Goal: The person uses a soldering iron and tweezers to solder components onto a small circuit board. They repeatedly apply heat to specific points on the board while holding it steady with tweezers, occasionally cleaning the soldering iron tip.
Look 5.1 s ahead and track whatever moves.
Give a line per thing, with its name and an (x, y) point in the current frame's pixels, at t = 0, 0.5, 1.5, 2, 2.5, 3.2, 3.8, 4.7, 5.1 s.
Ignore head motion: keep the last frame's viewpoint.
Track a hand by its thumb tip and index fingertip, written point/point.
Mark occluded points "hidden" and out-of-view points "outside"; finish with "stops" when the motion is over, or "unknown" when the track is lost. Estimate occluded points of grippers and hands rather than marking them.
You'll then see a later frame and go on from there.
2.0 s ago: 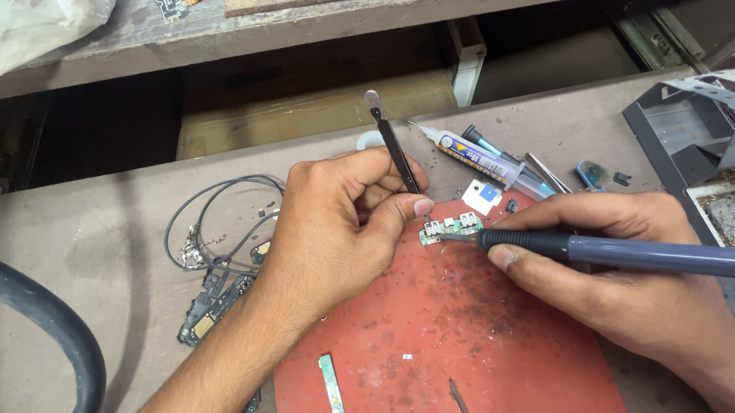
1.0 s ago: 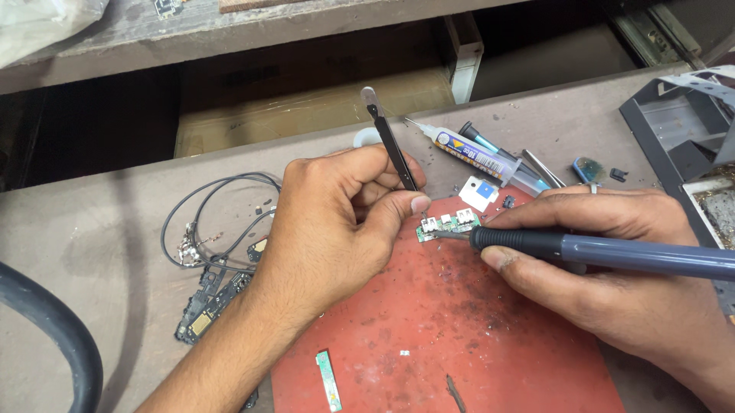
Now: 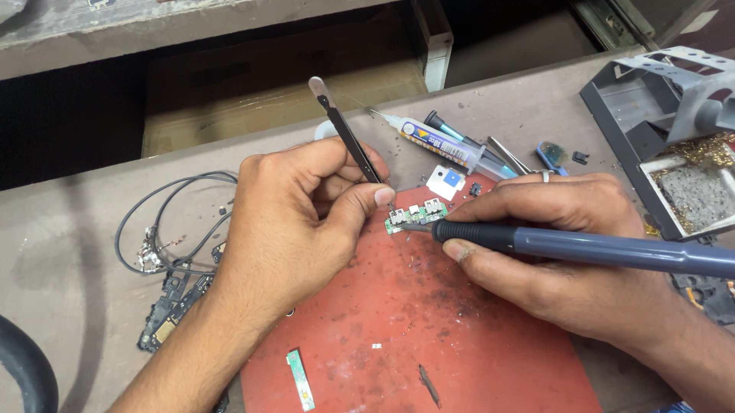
blue-handled soldering iron: (532, 242) (536, 238) (535, 248) (554, 233) (581, 219) (577, 229) (573, 224) (575, 223) (559, 217)
black tweezers: (353, 145) (353, 146) (356, 144) (352, 144) (378, 146) stops
left hand: (379, 187)/(374, 189) (380, 188)/(374, 186) (382, 188)/(378, 183) (379, 188)/(377, 182) (407, 184)/(400, 172) (403, 186)/(395, 179) stops
right hand: (460, 251)/(451, 216) (464, 249)/(455, 212) (461, 252)/(458, 219) (476, 247)/(470, 214) (501, 233)/(488, 201) (497, 240)/(491, 211) (495, 236)/(489, 206) (496, 236)/(491, 205) (480, 236)/(473, 203)

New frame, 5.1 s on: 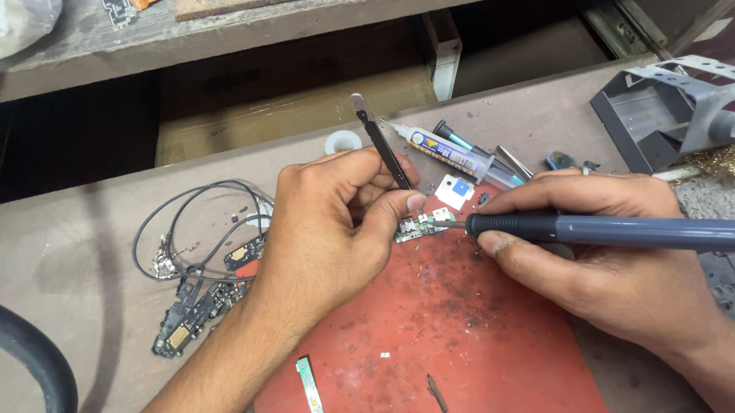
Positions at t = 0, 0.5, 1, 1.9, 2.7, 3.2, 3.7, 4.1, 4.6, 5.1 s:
blue-handled soldering iron: (572, 228) (567, 231) (566, 234) (565, 231) (567, 220) (562, 220) (560, 220) (559, 220) (562, 219) (566, 217)
right hand: (492, 246)/(485, 213) (488, 247)/(489, 215) (490, 248)/(485, 215) (489, 248)/(485, 214) (490, 242)/(475, 203) stops

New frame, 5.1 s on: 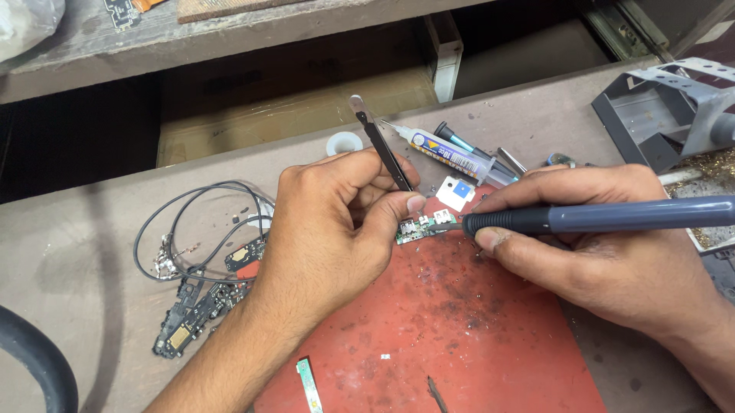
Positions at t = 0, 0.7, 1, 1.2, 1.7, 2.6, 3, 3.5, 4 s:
blue-handled soldering iron: (565, 218) (568, 217) (568, 210) (576, 196) (597, 170) (550, 157) stops
right hand: (489, 243)/(475, 206) (490, 244)/(475, 209) (495, 239)/(483, 205) (503, 225)/(480, 195) (513, 199)/(499, 182) (486, 200)/(477, 193) stops

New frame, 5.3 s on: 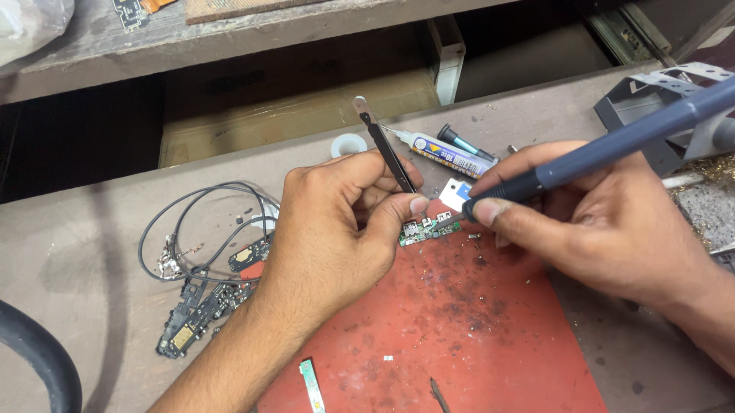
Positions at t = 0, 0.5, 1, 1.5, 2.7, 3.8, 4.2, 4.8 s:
right hand: (490, 214)/(483, 200) (492, 199)/(481, 189) (490, 201)/(479, 192) (486, 205)/(478, 191) (489, 202)/(479, 192) stops

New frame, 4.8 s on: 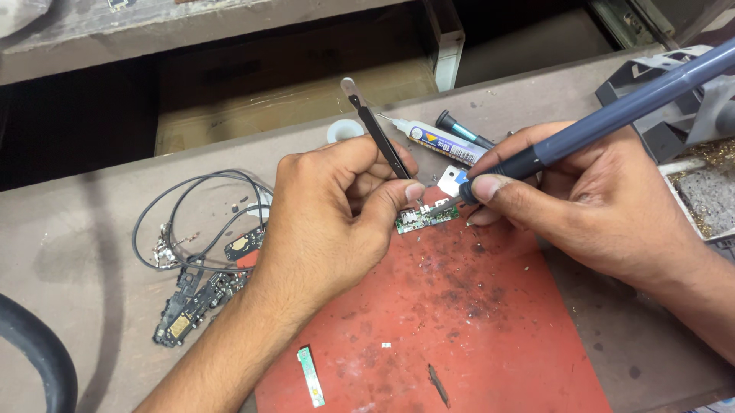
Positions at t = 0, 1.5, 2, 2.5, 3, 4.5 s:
right hand: (488, 186)/(477, 177) (503, 189)/(494, 180) (499, 186)/(491, 177) (496, 188)/(489, 179) (497, 189)/(488, 180) (489, 190)/(481, 182)

